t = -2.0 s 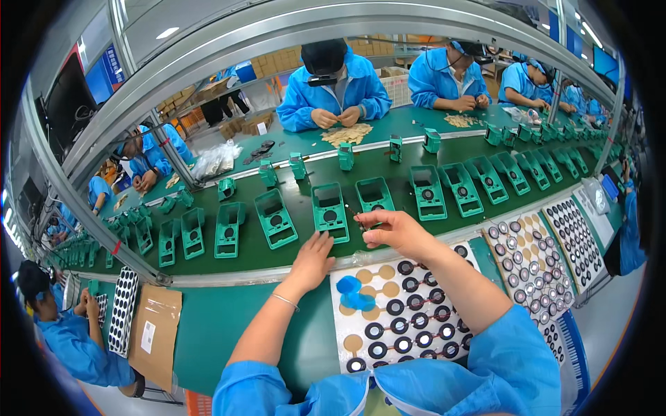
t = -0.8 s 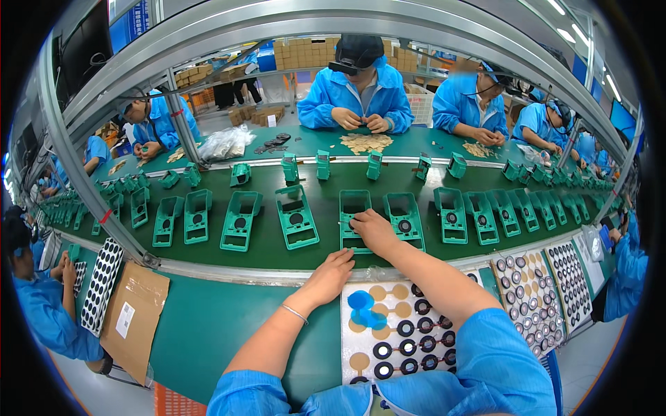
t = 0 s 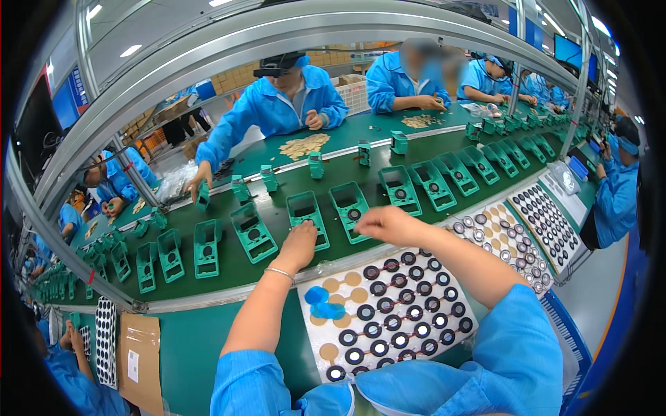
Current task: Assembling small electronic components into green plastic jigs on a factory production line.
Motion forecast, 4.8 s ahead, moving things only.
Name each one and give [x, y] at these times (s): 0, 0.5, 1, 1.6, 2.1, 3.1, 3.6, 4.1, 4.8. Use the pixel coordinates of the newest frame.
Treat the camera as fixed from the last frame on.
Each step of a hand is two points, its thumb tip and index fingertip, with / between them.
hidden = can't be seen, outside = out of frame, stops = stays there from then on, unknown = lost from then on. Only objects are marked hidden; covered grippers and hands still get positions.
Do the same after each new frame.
round black speaker with wire: [391, 265] hidden hidden [389, 262] [379, 274] [353, 302] [352, 296] [343, 302] [336, 270]
left hand: [311, 239]/[314, 236] [314, 234]/[315, 234] [313, 231]/[315, 232] [376, 257]/[372, 261] [359, 291]/[367, 295] [336, 299]/[345, 303] [337, 301]/[342, 303] [333, 306]/[335, 309] [317, 302]/[309, 303]
right hand: [366, 232]/[361, 229] [381, 273]/[378, 270] [384, 272]/[380, 265] [395, 248]/[394, 250] [370, 306]/[359, 291] [359, 314]/[343, 295] [356, 311]/[346, 289] [349, 314]/[334, 293] [344, 276]/[334, 263]

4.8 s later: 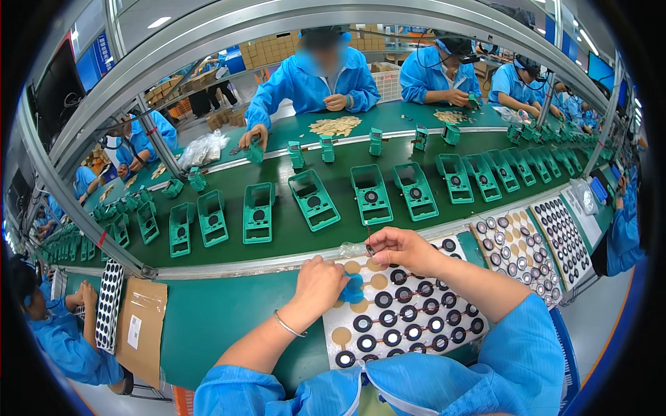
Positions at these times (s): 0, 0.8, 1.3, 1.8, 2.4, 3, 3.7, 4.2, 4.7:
round black speaker with wire: [370, 250] [331, 201] [321, 211] [325, 208] [333, 207] [336, 207] [352, 199] stops
round black speaker with wire: [399, 277] [399, 277] [399, 277] [399, 277] [399, 277] [399, 277] hidden hidden [375, 247]
green plastic housing: [313, 200] [320, 204] [322, 206] [324, 204] [330, 203] [333, 202] [352, 196] stops
left hand: [345, 278]/[338, 279] [327, 245]/[321, 235] [323, 251]/[323, 232] [325, 250]/[327, 232] [326, 247]/[332, 230] [323, 246]/[335, 229] [393, 264]/[394, 257] [397, 257]/[397, 252] [373, 229]/[371, 229]
right hand: [376, 257]/[367, 243] [335, 209]/[329, 195] [329, 217]/[324, 211] [333, 216]/[326, 209] [336, 212]/[328, 202] [351, 215]/[338, 209] [383, 216]/[375, 212] [402, 218]/[396, 214] [398, 233]/[390, 242]

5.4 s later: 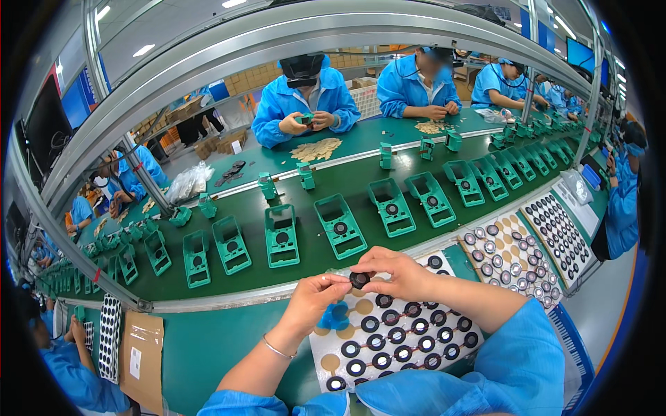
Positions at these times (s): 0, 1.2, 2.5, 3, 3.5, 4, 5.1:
round black speaker with wire: [359, 279] [338, 247] hidden hidden [302, 234] [311, 232] [311, 232]
round black speaker with wire: [375, 301] [375, 301] [375, 301] [375, 301] [375, 301] [375, 301] [357, 301]
green plastic housing: [340, 226] [340, 226] [340, 226] [340, 226] [340, 226] [352, 209] [369, 215]
green plastic housing: [282, 236] [282, 236] [297, 232] [300, 231] [301, 229] [302, 232] [314, 228]
left hand: [346, 286]/[349, 286] [314, 291]/[315, 287] [303, 275]/[309, 259] [306, 274]/[313, 259] [307, 273]/[316, 259] [318, 272]/[324, 259] [349, 283]/[350, 283]
right hand: [366, 294]/[352, 270] [343, 257]/[336, 245] [305, 241]/[301, 236] [309, 242]/[304, 234] [316, 250]/[303, 231] [337, 219]/[328, 198] [378, 285]/[366, 292]

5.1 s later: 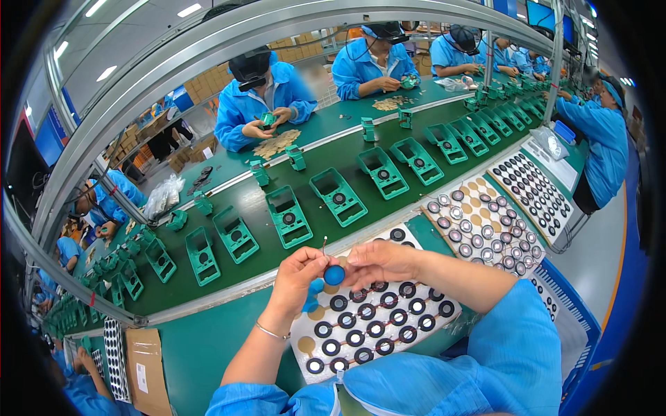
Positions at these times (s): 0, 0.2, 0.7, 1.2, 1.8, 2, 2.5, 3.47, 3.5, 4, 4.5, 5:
round black speaker with wire: [334, 275] [329, 283] [313, 270] [311, 271] [317, 245] [314, 248] [298, 221] [275, 226] [275, 226] [267, 228] [273, 226] [277, 226]
green plastic housing: [236, 235] [236, 235] [236, 235] [236, 235] [236, 235] [236, 235] [233, 230] [257, 226] [257, 226] [259, 226] [265, 225] [268, 223]
round blue backing film: [334, 276] [328, 284] hidden hidden [305, 291] [302, 293] hidden hidden hidden hidden hidden hidden
left hand: [323, 259]/[326, 259] [316, 266]/[320, 265] [299, 275]/[303, 272] [300, 279]/[303, 278] [297, 294]/[296, 293] [292, 292]/[291, 291] [267, 261]/[253, 244] [276, 268]/[273, 254] [277, 268]/[274, 254] [278, 269]/[276, 255] [280, 268]/[279, 254] [283, 269]/[283, 252]
right hand: [351, 257]/[342, 266] [341, 267]/[323, 278] [320, 285]/[308, 268] [317, 285]/[302, 263] [323, 253]/[313, 237] [321, 258]/[311, 242] [301, 230]/[297, 219] [270, 233]/[266, 230] [270, 233]/[266, 230] [274, 232]/[269, 228] [279, 230]/[274, 227] [282, 230]/[277, 226]

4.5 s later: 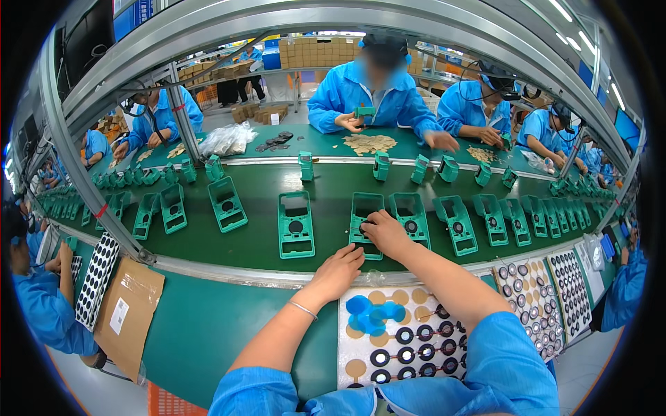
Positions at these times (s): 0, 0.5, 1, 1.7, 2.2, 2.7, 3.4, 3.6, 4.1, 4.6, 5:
round black speaker with wire: [364, 227] [368, 229] hidden hidden hidden hidden hidden hidden [455, 226] stops
green plastic housing: [366, 224] [369, 223] [377, 221] [382, 216] [383, 216] [391, 215] [387, 221] [386, 224] [456, 224] stops
left hand: [358, 273]/[361, 258] [359, 275]/[366, 258] [357, 272]/[366, 257] [347, 268]/[363, 259] [345, 271]/[366, 259] [347, 272]/[371, 262] [350, 268]/[361, 261] [346, 266]/[353, 259] [394, 305]/[398, 299] [417, 323]/[422, 314] [417, 300]/[417, 296]
right hand: [369, 234]/[365, 228] [372, 235]/[368, 229] [373, 236]/[371, 228] [362, 244]/[363, 235] [357, 230]/[358, 226] [364, 230]/[363, 225] [374, 230]/[373, 225] [378, 235]/[377, 229] [429, 263]/[424, 250] [435, 304]/[430, 284] [429, 312]/[422, 292]

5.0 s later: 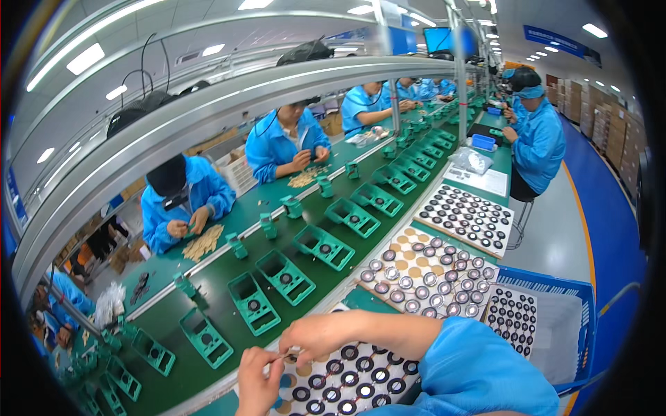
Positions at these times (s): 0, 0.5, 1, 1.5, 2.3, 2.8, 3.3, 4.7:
round black speaker with wire: [290, 355] [270, 349] [264, 361] [270, 353] [267, 355] [263, 355] [267, 354] [269, 359]
left hand: [282, 364]/[280, 362] [244, 360]/[244, 353] [260, 367]/[263, 361] [263, 360]/[269, 362] [265, 362]/[266, 364] [259, 362]/[261, 364] [265, 359]/[266, 361] [257, 357]/[259, 354]
right hand: [303, 365]/[286, 353] [276, 365]/[263, 350] [277, 371]/[263, 356] [280, 361]/[262, 351] [276, 363]/[259, 352] [273, 364]/[252, 354] [275, 358]/[257, 350] [272, 348]/[267, 356]

